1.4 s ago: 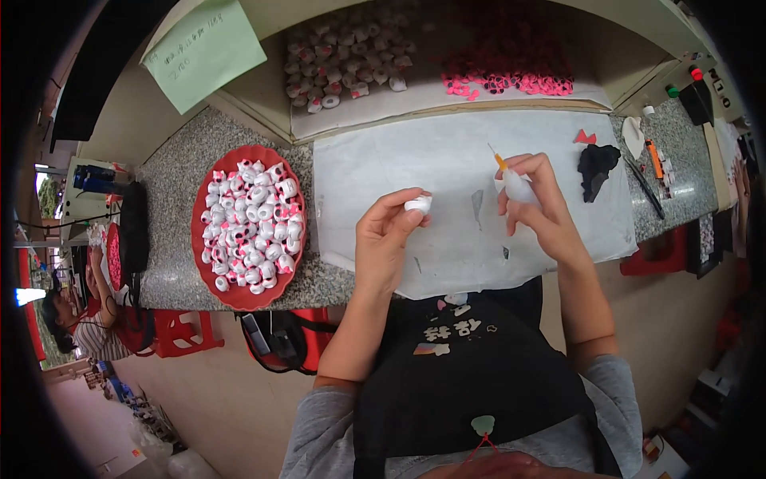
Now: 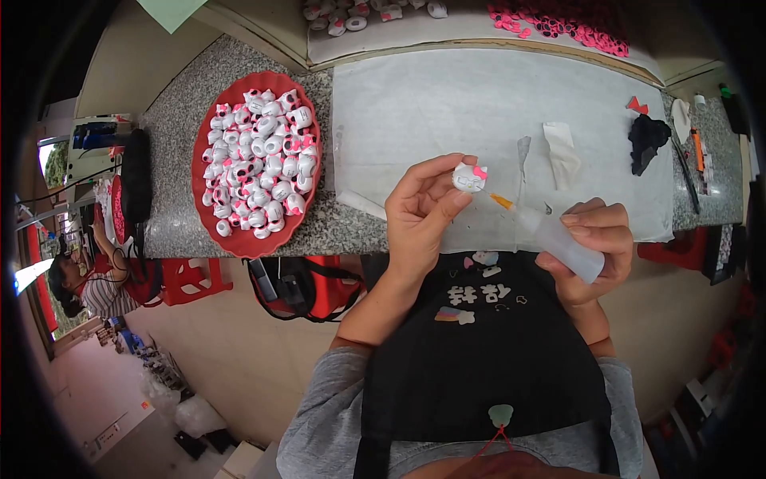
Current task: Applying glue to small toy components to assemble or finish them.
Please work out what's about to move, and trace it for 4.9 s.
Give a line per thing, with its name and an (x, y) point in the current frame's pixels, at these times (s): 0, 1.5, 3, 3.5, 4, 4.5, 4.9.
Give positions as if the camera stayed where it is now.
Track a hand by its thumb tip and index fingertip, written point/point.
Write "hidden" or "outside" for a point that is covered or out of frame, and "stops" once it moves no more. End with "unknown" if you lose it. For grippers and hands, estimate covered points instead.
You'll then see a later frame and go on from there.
glue bottle with orange nozzle: (558, 243) (550, 245) (527, 59) (590, 159) (554, 188) (551, 204) (541, 207)
white toy cat head: (469, 177) (475, 182) (446, 164) (469, 164) (485, 175) (491, 192) (498, 207)
pink toy sunglasses: hidden hidden hidden (544, 141) (496, 192) (490, 202) (494, 216)
left hand: (465, 196)/(454, 155) (475, 202)/(464, 162) (446, 183)/(432, 145) (466, 183)/(455, 146) (481, 192)/(478, 163) (486, 211)/(484, 180) (486, 221)/(489, 192)
right hand: (528, 257)/(578, 232) (522, 260)/(567, 239) (533, 65)/(531, 47) (552, 147)/(556, 143) (515, 193)/(518, 189) (512, 210)/(520, 181) (500, 220)/(505, 194)

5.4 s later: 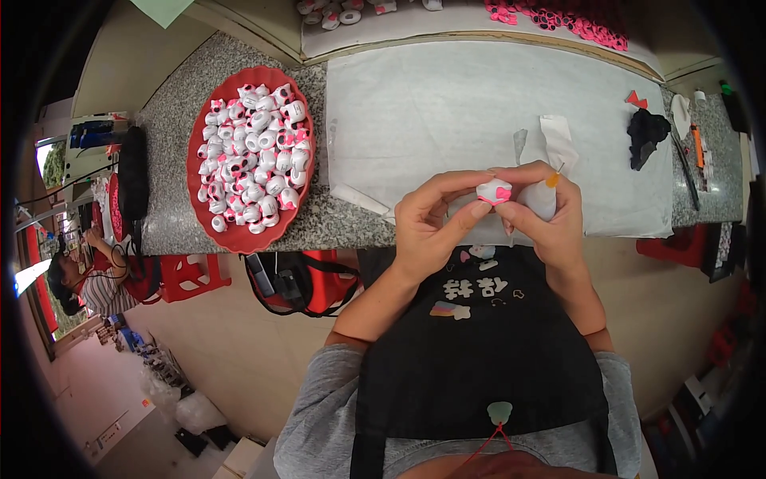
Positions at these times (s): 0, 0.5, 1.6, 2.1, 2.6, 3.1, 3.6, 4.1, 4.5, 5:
glue bottle with orange nozzle: (540, 199) (536, 204) (596, 168) (556, 230) (537, 242) (541, 242) (535, 243) (570, 119) (521, 5) (531, 146)
white toy cat head: (432, 4) (432, 4) (418, 58) (456, 168) (458, 172) (459, 176) (464, 178) (413, 156) (408, 160) (469, 168)
left hand: (481, 207)/(483, 174) (485, 222)/(485, 192) (458, 41)/(461, 21) (460, 187)/(441, 145) unknown
right hand: (499, 204)/(495, 175) (498, 215)/(497, 185) (590, 184)/(596, 144) (525, 252)/(577, 222) (508, 265)/(556, 242) (512, 262)/(561, 239) (508, 263)/(556, 242) (559, 131)/(567, 103) (508, 13)/(522, 8) (494, 148)/(498, 144)

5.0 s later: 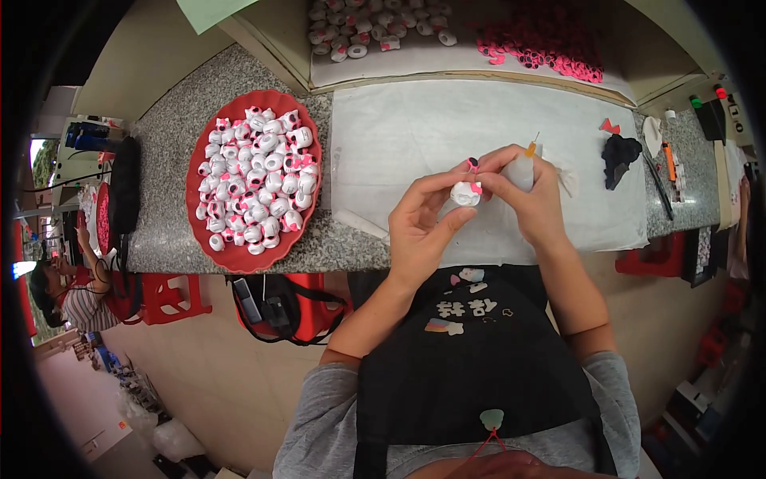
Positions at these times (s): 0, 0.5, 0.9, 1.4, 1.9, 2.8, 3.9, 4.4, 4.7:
glue bottle with orange nozzle: (519, 172) (547, 206) (534, 208) (525, 214) (520, 224) (522, 224) (550, 203) (570, 214) (542, 259)
white toy cat head: (467, 193) (459, 198) (471, 205) (474, 210) (484, 226) (483, 222) hidden hidden hidden
white toy cat head: (446, 37) (446, 37) (446, 37) (446, 37) (446, 37) (446, 37) hidden (461, 194) (454, 204)
pink toy sunglasses: (473, 164) (501, 207) (481, 217) (473, 220) (481, 235) hidden hidden hidden hidden
left hand: (470, 214)/(459, 176) (463, 215)/(450, 183) (464, 219)/(465, 192) (472, 227)/(470, 196) (473, 240)/(479, 217) (478, 239)/(478, 211) (441, 45)/(456, 38) (461, 209)/(447, 172) (455, 222)/(441, 184)
right hand: (487, 175)/(490, 171) (511, 209)/(515, 202) (496, 221)/(501, 214) (489, 223)/(499, 206) (483, 243)/(485, 214) (489, 234)/(483, 209) (548, 221)/(544, 189) (563, 227)/(585, 202) (514, 284)/(561, 251)

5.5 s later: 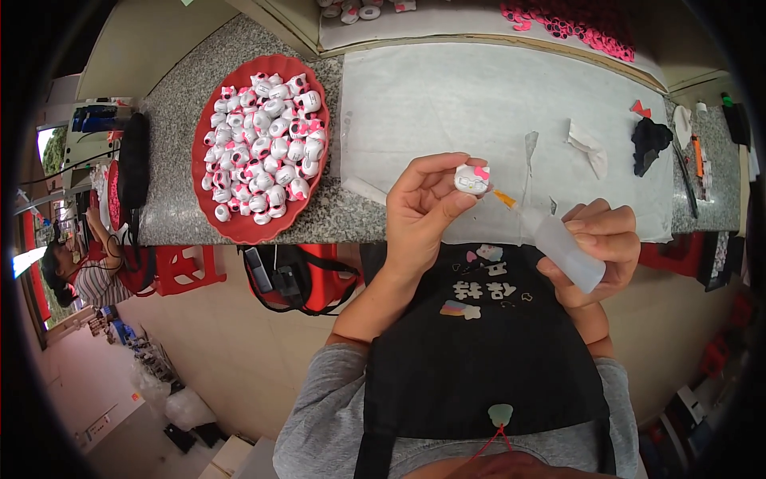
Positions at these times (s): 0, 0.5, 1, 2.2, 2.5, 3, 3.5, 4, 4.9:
glue bottle with orange nozzle: (561, 247) (558, 249) (559, 242) (592, 134) (581, 178) (573, 206) (563, 195) (555, 204) (553, 213)
white toy cat head: (473, 178) (475, 181) (472, 178) (465, 148) (486, 157) (512, 178) (519, 187) (523, 202) (507, 217)
pink toy sunglasses: hidden hidden hidden (561, 114) (545, 160) (516, 198) (506, 196) (512, 210) hidden
left hand: (471, 198)/(460, 154) (478, 202)/(466, 160) (474, 198)/(467, 159) (461, 168)/(446, 125) (482, 178)/(468, 135) (494, 191)/(505, 163) (503, 202)/(505, 173) (501, 213)/(508, 188) (502, 226)/(506, 199)
right hand: (526, 266)/(582, 242) (528, 266)/(579, 247) (526, 260)/(576, 235) (561, 121)/(565, 109) (549, 167)/(550, 154) (527, 205)/(542, 199) (523, 198)/(541, 183) (515, 216)/(512, 184) (515, 222)/(513, 196)

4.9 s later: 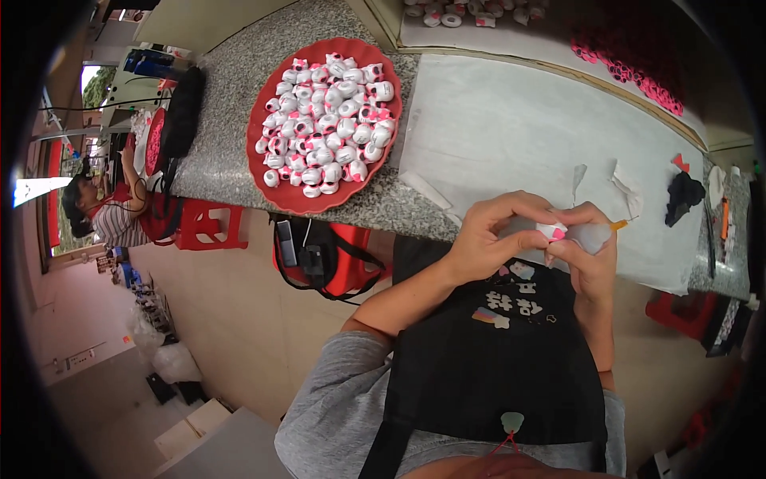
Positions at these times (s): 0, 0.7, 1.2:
glue bottle with orange nozzle: (589, 237) (603, 216) (606, 221)
left hand: (542, 241)/(549, 216) (538, 12)/(552, 2) (531, 23)/(538, 14)
right hand: (554, 239)/(556, 216) (594, 229)/(602, 202) (598, 232)/(601, 205)

